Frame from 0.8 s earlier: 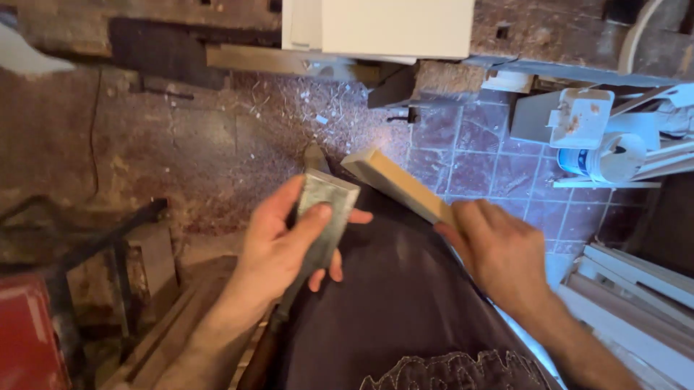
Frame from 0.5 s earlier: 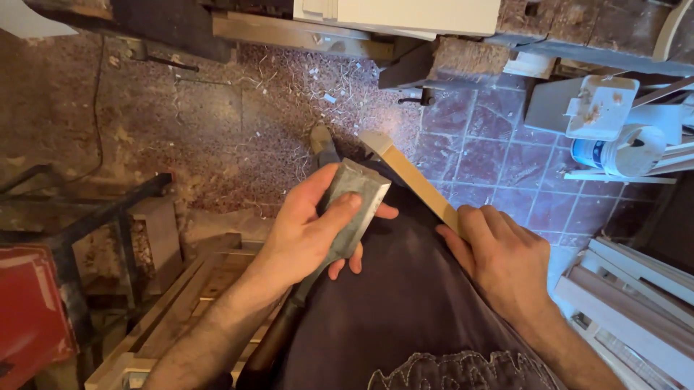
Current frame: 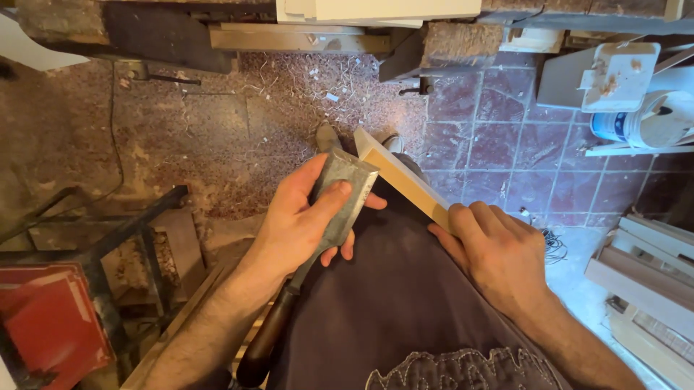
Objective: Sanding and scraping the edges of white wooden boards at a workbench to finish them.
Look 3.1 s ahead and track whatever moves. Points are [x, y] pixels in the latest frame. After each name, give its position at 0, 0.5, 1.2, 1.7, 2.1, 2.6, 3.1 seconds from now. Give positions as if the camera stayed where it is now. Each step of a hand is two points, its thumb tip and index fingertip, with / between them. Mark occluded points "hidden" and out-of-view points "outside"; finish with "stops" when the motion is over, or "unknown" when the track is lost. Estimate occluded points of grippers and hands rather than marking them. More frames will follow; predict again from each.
wide chisel with dark wooden handle: [325, 238] [327, 241] [292, 242] [293, 243] [283, 244] [272, 220] [242, 246]
white wooden board: [412, 186] [409, 193] [421, 210] [421, 208] [413, 207] [415, 205] [406, 182]
left hand: [349, 183]/[359, 174] [352, 197]/[354, 207] [357, 238]/[310, 264] [364, 250]/[308, 274] [353, 250]/[303, 278] [320, 179]/[326, 216] [249, 191]/[319, 227]
right hand: [433, 221]/[461, 225] [430, 233]/[457, 230] [458, 244]/[454, 232] [454, 236]/[451, 237] [447, 239]/[443, 235] [448, 245]/[449, 229] [478, 209]/[482, 194]

